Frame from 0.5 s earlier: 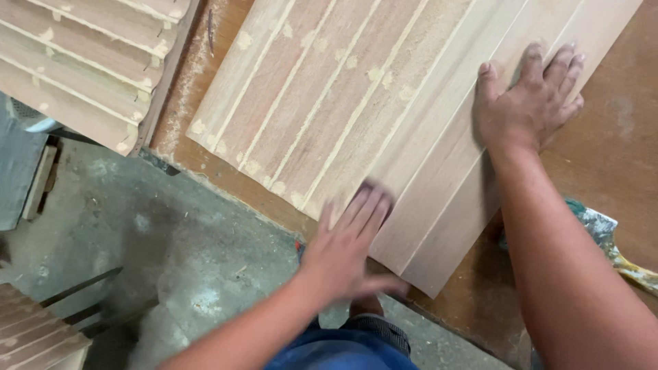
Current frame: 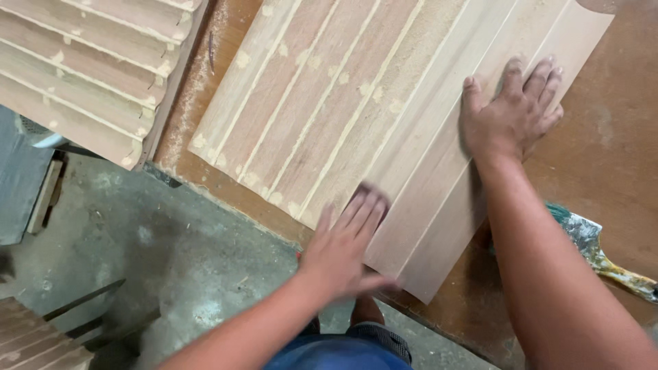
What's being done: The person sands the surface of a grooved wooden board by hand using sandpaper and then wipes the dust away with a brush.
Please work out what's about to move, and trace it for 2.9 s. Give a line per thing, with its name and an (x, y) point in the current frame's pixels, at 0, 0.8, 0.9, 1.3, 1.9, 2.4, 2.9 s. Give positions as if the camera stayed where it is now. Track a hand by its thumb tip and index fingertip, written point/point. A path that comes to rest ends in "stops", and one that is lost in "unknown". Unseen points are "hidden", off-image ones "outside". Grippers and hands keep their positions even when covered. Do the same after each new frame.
dark maroon sandpaper piece: (369, 205) (349, 232) (357, 223) (352, 228) (372, 203) (356, 227) (373, 199)
left hand: (408, 283)/(382, 197) (385, 317)/(365, 228) (398, 304)/(374, 213) (388, 314)/(367, 224) (414, 284)/(389, 189) (400, 309)/(376, 215) (415, 278)/(389, 187)

